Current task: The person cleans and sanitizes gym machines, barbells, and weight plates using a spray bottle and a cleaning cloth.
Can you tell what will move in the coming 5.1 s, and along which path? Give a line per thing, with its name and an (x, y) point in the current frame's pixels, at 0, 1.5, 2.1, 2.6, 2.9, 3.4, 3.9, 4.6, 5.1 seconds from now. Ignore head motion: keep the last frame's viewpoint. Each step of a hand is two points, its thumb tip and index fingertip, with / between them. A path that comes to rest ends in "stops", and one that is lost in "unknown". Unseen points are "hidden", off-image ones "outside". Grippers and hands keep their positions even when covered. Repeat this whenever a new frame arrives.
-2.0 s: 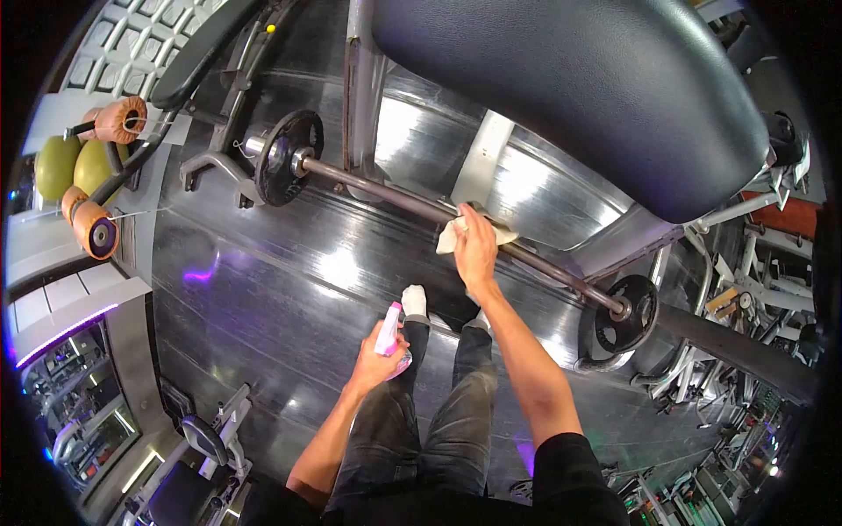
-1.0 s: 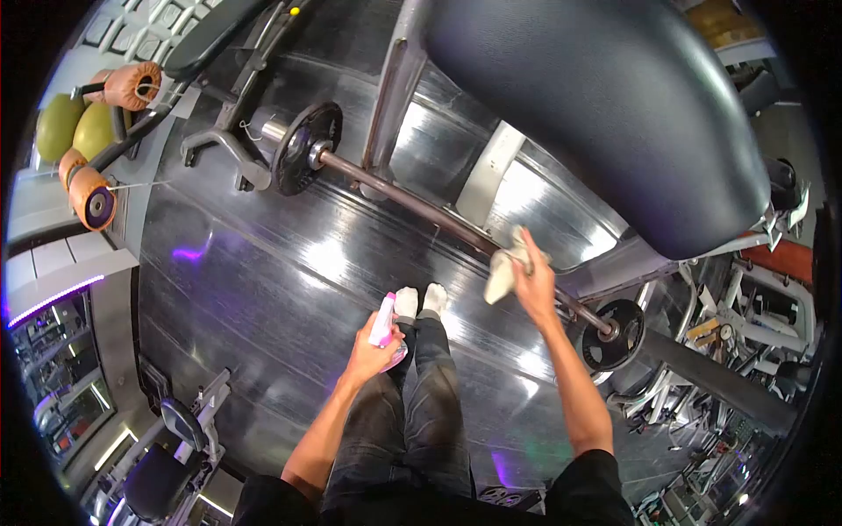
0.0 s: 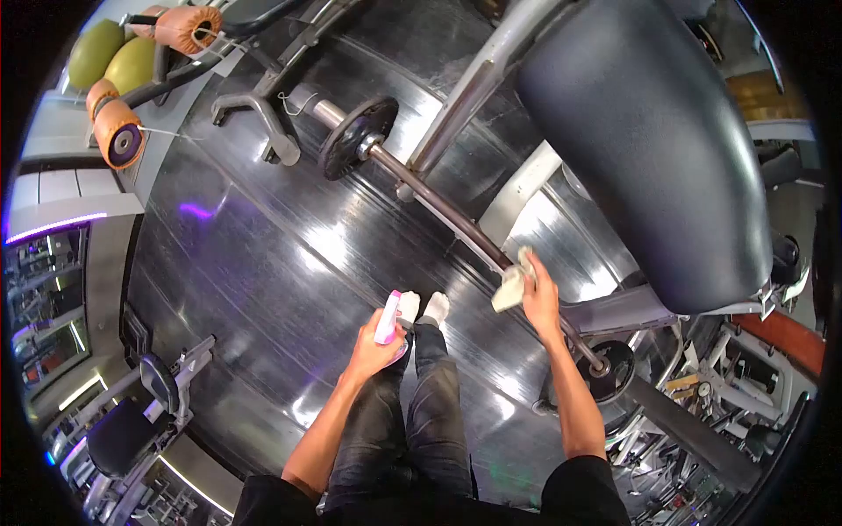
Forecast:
pink and white spray bottle: (391, 329) (352, 278) (356, 271) (343, 270) (338, 262) (333, 249) (333, 237) (322, 228) (290, 215)
beige cleaning cloth: (514, 281) (372, 150) (456, 226) (436, 203) (445, 177) (418, 131) (472, 72) (459, 103) (398, 164)
left hand: (401, 333)/(398, 316) (366, 279)/(359, 261) (370, 274)/(363, 254) (356, 275)/(350, 255) (352, 266)/(346, 245) (345, 252)/(342, 234) (346, 241)/(342, 221) (335, 232)/(332, 212) (302, 220)/(300, 198)
right hand: (530, 279)/(530, 255) (380, 169)/(367, 147) (459, 219)/(451, 213) (448, 217)/(433, 203) (467, 186)/(437, 164) (406, 158)/(396, 145) (457, 110)/(433, 82) (445, 137)/(426, 117) (417, 152)/(407, 141)

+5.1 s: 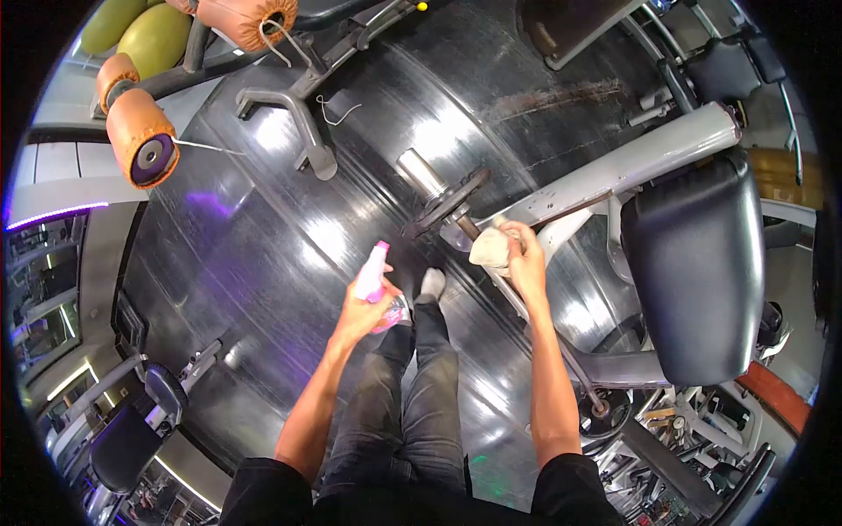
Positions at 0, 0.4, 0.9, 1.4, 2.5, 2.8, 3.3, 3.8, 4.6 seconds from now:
pink and white spray bottle: (378, 285) (379, 228) (381, 217) (361, 251) (340, 273) (342, 280) (334, 284) (357, 291) (407, 299)
beige cleaning cloth: (492, 249) (474, 150) (429, 147) (408, 175) (452, 161) (430, 201) (414, 196) (442, 193) (480, 240)
left hand: (391, 293)/(390, 269) (398, 219)/(394, 210) (396, 212)/(392, 204) (373, 246)/(371, 236) (350, 267)/(346, 259) (351, 275)/(347, 266) (344, 280)/(339, 271) (370, 291)/(366, 280) (422, 303)/(420, 289)
right hand: (511, 240)/(504, 227) (489, 149)/(492, 120) (437, 142)/(432, 125) (417, 160)/(418, 151) (435, 160)/(441, 164) (435, 181)/(441, 180) (405, 197)/(404, 199) (454, 185)/(449, 168) (487, 253)/(484, 235)

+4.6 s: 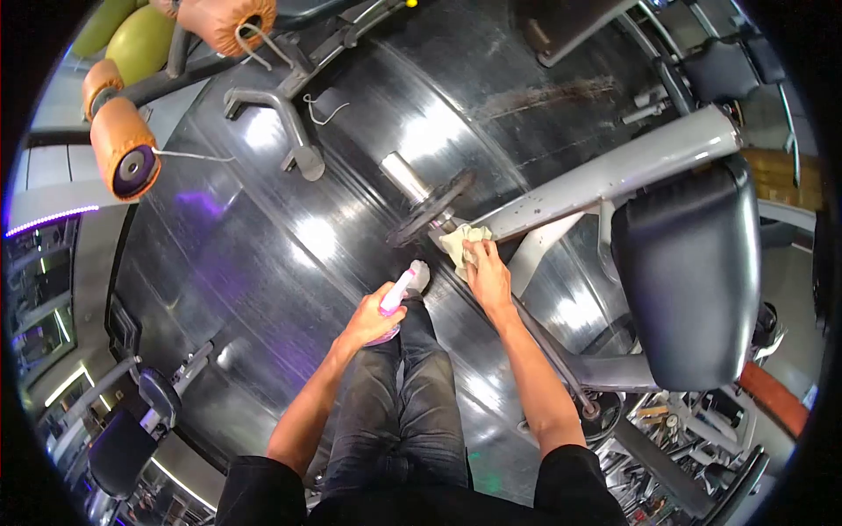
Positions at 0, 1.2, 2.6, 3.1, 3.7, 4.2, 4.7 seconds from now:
pink and white spray bottle: (391, 306) (403, 348) (546, 415) (545, 402) (543, 396) (510, 416) (504, 423)
beige cleaning cloth: (464, 246) (505, 306) (629, 385) (601, 366) (621, 356) (603, 360) (581, 366)
left hand: (406, 311)/(403, 296) (413, 351)/(415, 337) (555, 414)/(558, 403) (554, 407)/(557, 396) (552, 401)/(551, 390) (519, 422)/(521, 408) (514, 423)/(515, 410)
right hand: (472, 259)/(469, 241) (512, 322)/(505, 307) (631, 385)/(639, 373) (607, 368)/(611, 359) (613, 359)/(620, 348) (599, 362)/(608, 355) (589, 360)/(587, 350)

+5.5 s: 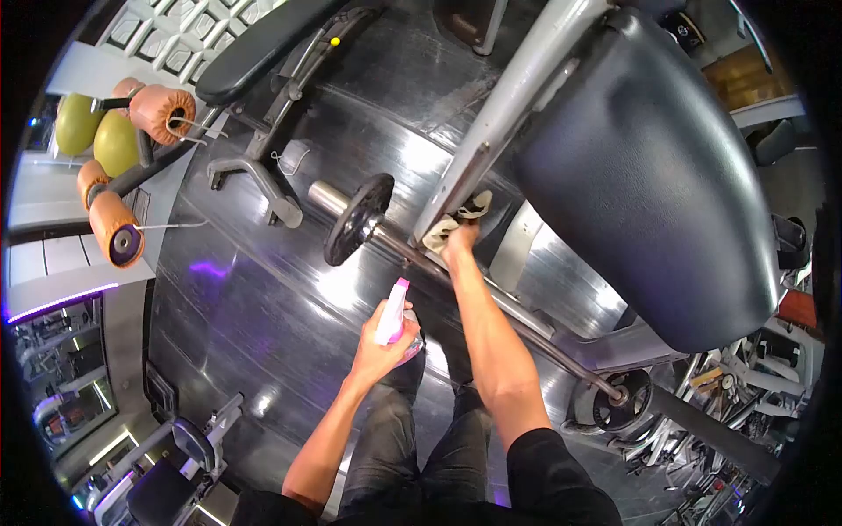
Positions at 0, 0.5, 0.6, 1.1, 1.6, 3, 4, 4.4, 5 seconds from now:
pink and white spray bottle: (397, 322) (395, 307) (399, 311) (423, 343) (544, 456) outside outside outside hidden
beige cleaning cloth: (455, 222) (481, 190) (470, 206) (439, 247) (591, 433) (595, 514) outside outside outside
left hand: (414, 327)/(407, 307) (412, 313)/(410, 292) (415, 318)/(412, 298) (438, 345)/(437, 323) (551, 461)/(561, 442) (612, 501)/(618, 494) outside outside outside
right hand: (459, 213)/(467, 199) (499, 175)/(500, 167) (481, 204)/(485, 191) (461, 257)/(465, 227) (579, 448)/(579, 423) outside outside outside unknown

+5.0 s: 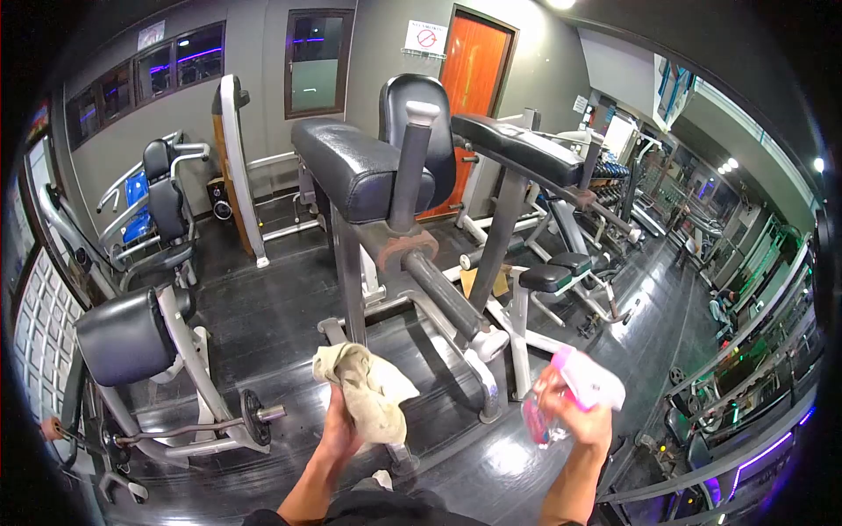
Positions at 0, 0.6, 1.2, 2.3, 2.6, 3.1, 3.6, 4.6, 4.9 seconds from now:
pink and white spray bottle: (568, 394) (492, 271) (503, 258) (532, 292) (534, 299) (544, 302) (553, 314) (515, 405) (497, 402)
beige cleaning cloth: (367, 389) (388, 295) (416, 273) (409, 306) (478, 310) (386, 258) (479, 343) (471, 385) (483, 365)
left hand: (334, 382)/(361, 362) (388, 303)/(358, 284) (419, 274)/(409, 261) (431, 260)/(426, 248) (474, 301)/(463, 300) (413, 262)/(409, 247) (487, 345)/(492, 324) (493, 421)/(456, 403) (516, 414)/(483, 383)
right hand: (545, 400)/(545, 377) (478, 287)/(449, 271) (492, 275)/(473, 267) (521, 303)/(507, 288) (522, 308)/(511, 291) (532, 305)/(523, 292) (540, 320)/(528, 303) (499, 442)/(500, 390) (495, 438)/(495, 383)

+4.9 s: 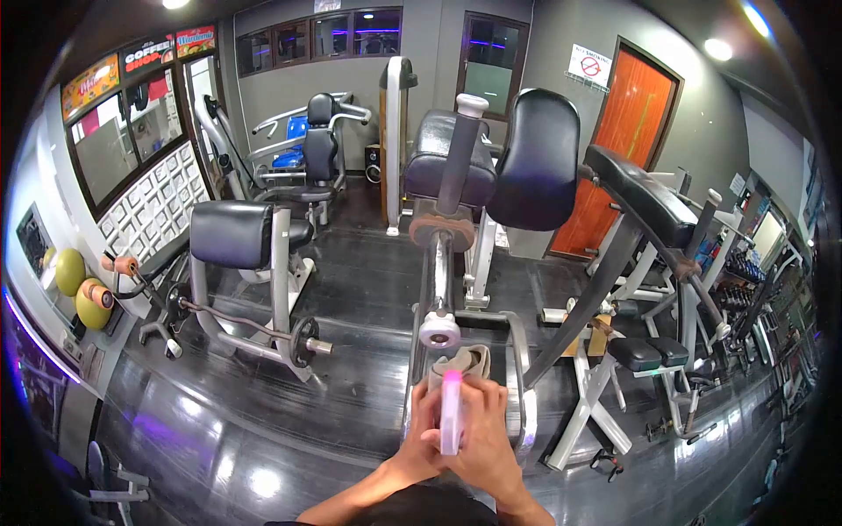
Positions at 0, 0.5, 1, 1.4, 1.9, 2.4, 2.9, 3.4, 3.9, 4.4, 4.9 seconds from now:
pink and white spray bottle: (450, 412) (460, 401) (474, 394) (463, 402) (468, 397) (476, 383) (465, 409) (429, 419) (386, 421) (362, 415) (374, 421)
beige cleaning cloth: (460, 370) (490, 363) (497, 219) (458, 253) (454, 270) (459, 145) (465, 143) (471, 288) (427, 298) (454, 360) (455, 331)
left hand: (473, 444)/(452, 386) (499, 402)/(487, 384) (495, 389)/(490, 368) (484, 398)/(478, 381) (493, 394)/(487, 380) (501, 380)/(496, 369) (492, 402)/(483, 379) (461, 417)/(445, 393) (420, 426)/(412, 413) (391, 427)/(388, 418) (402, 435)/(400, 417)
right hand: (417, 438)/(451, 387) (488, 385)/(489, 336) (491, 236)/(512, 203) (466, 272)/(453, 254) (453, 289)/(446, 275) (464, 147)/(444, 129) (475, 143)/(455, 119) (474, 312)/(464, 301) (428, 326)/(402, 291) (418, 363)/(414, 355) (423, 267)/(422, 256)

